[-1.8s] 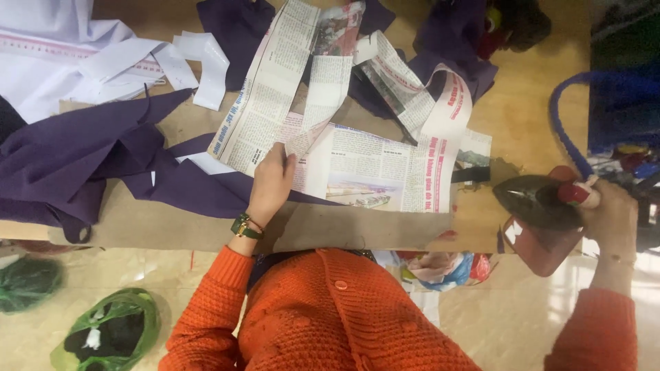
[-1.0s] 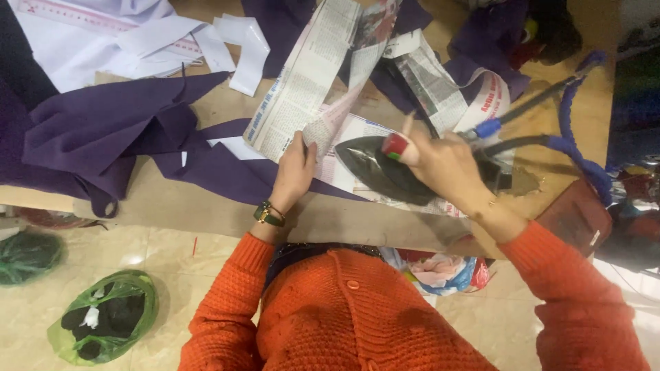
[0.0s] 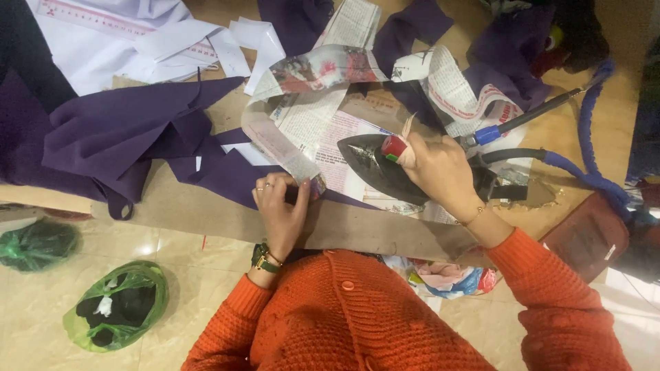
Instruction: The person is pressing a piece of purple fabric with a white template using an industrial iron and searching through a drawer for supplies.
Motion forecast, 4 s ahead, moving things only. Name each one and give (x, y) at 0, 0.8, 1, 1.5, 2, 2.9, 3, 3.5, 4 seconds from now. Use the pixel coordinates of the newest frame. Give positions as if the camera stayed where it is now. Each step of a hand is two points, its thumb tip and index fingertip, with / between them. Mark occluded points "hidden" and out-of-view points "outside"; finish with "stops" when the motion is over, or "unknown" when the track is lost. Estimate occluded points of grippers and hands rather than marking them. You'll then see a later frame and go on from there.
left hand: (307, 181)/(297, 190) (296, 189)/(290, 179) (301, 190)/(293, 179) (304, 191)/(295, 179) (309, 194)/(299, 181) (315, 199)/(309, 188) (315, 200)/(310, 188) (319, 199)/(316, 192) (350, 207)/(352, 200)
right hand: (406, 158)/(414, 147) (402, 160)/(414, 145) (403, 161)/(414, 144) (404, 161)/(412, 143) (404, 161)/(414, 145) (401, 159)/(413, 145) (399, 159)/(411, 142) (399, 156)/(410, 139) (380, 164)/(406, 132)

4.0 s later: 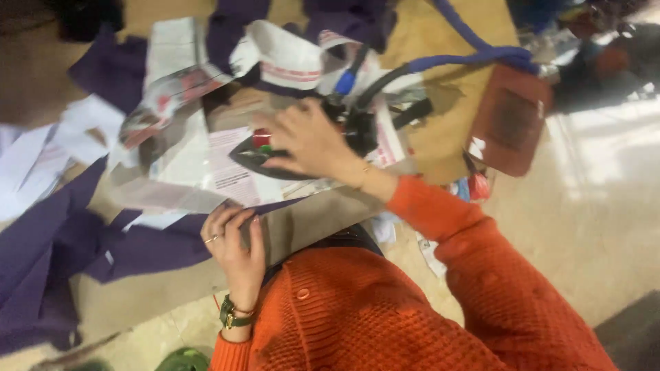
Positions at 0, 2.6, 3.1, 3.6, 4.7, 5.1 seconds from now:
blue and cream patterned cloth: hidden hidden hidden hidden outside (125, 192)
right hand: (260, 164)/(262, 122) outside outside outside outside (235, 340)/(133, 331)

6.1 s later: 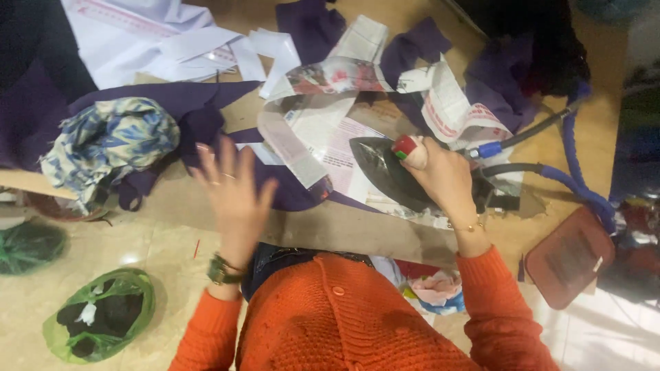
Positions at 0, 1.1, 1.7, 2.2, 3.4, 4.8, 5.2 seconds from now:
steam iron with red handle: (412, 173) (541, 266) (601, 271) (606, 269) (567, 267) (265, 76) (340, 142)
cut newspaper sheet: (340, 139) (386, 167) (454, 139) (475, 82) (388, 47) stops
blue-wrapped iron hose: (570, 144) (599, 166) outside outside hidden outside (483, 129)
left hand: (276, 182)/(250, 149) (306, 174)/(322, 171) (401, 55)/(414, 52) (374, 31)/(369, 2) (321, 223)/(312, 198) (319, 221)/(305, 197) (321, 220)/(304, 199)
right hand: (402, 164)/(420, 151) (568, 289)/(559, 266) (537, 247)/(575, 206) (520, 113)/(527, 100) (581, 279)/(594, 275) (261, 72)/outside (329, 154)/(336, 122)

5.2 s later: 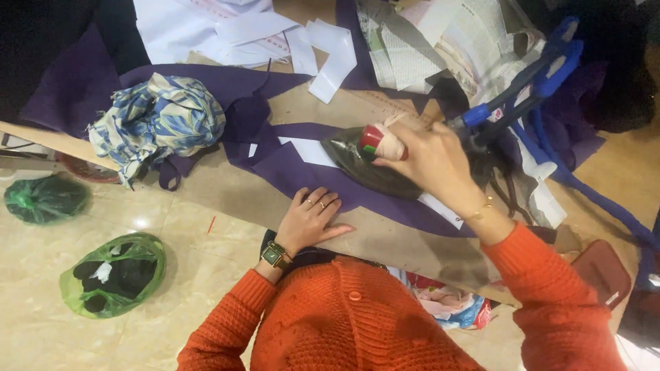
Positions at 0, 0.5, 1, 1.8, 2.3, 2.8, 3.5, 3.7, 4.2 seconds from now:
steam iron with red handle: (397, 160) (384, 166) (415, 171) (402, 176) (397, 176) (394, 178) (396, 174) (395, 174) (384, 173)
blue-wrapped iron hose: (562, 175) (579, 178) (578, 181) (578, 162) hidden hidden (527, 47) stops
left hand: (353, 228)/(339, 204) (349, 224)/(342, 199) (433, 181)/(421, 156) (417, 171)/(401, 166) (414, 174)/(398, 165) (417, 174)/(401, 164) (417, 175)/(400, 169) (420, 175)/(401, 166) (436, 230)/(445, 213)
right hand: (376, 165)/(389, 134) (360, 169)/(378, 145) (574, 184)/(604, 164) outside unknown

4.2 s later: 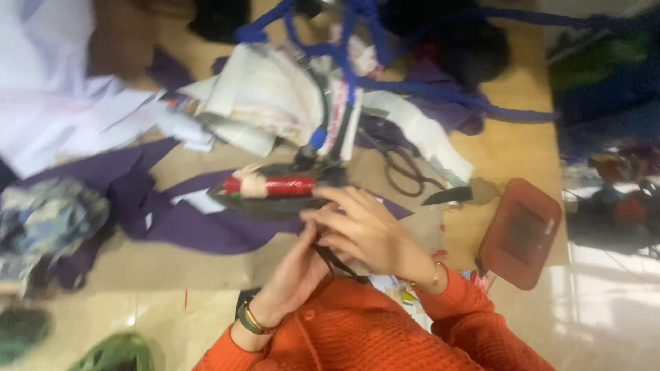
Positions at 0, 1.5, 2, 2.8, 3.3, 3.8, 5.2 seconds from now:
steam iron with red handle: (273, 192) (273, 192) (273, 192) (273, 192) (269, 191) (272, 187) (187, 207)
purple fabric with white strip: (201, 222) (201, 222) (183, 228) (176, 243) (187, 245) (162, 245) (162, 245)
blue and cream patterned cloth: (52, 218) (33, 229) outside outside stops
left hand: (312, 226)/(328, 206) (54, 218)/(7, 207) outside (78, 274)/(85, 270) (171, 248)/(168, 236) (201, 221)/(185, 207) (196, 290)/(182, 267)
right hand: (326, 244)/(314, 224) (249, 262)/(237, 240) (151, 227)/(148, 196) (183, 317)/(168, 311) (245, 203)/(234, 160) (243, 207)/(243, 175) (161, 225)/(154, 199)

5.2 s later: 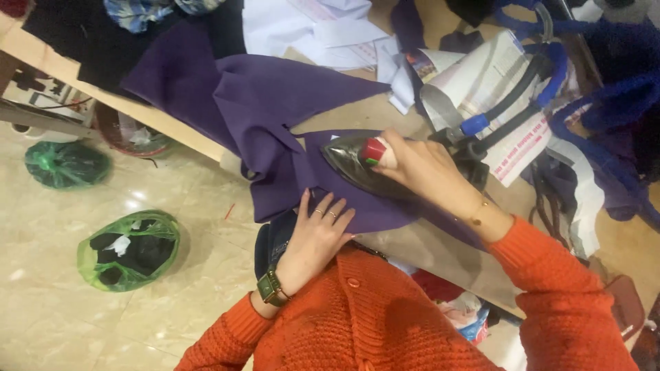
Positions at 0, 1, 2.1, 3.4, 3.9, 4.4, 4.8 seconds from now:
steam iron with red handle: (392, 165) (381, 153) (387, 154) (384, 152) (423, 210) (388, 163) (369, 151)
left hand: (353, 236)/(352, 211) (377, 234)/(379, 226) (379, 234)/(378, 229) (361, 232)/(358, 226) (363, 236)/(362, 231) (359, 235)/(359, 230) (354, 230)/(356, 222)
right hand: (379, 172)/(384, 146) (357, 147)/(365, 124) (359, 139)/(366, 122) (373, 155)/(385, 134) (422, 218)/(426, 197) (373, 167)/(376, 147) (352, 155)/(354, 130)

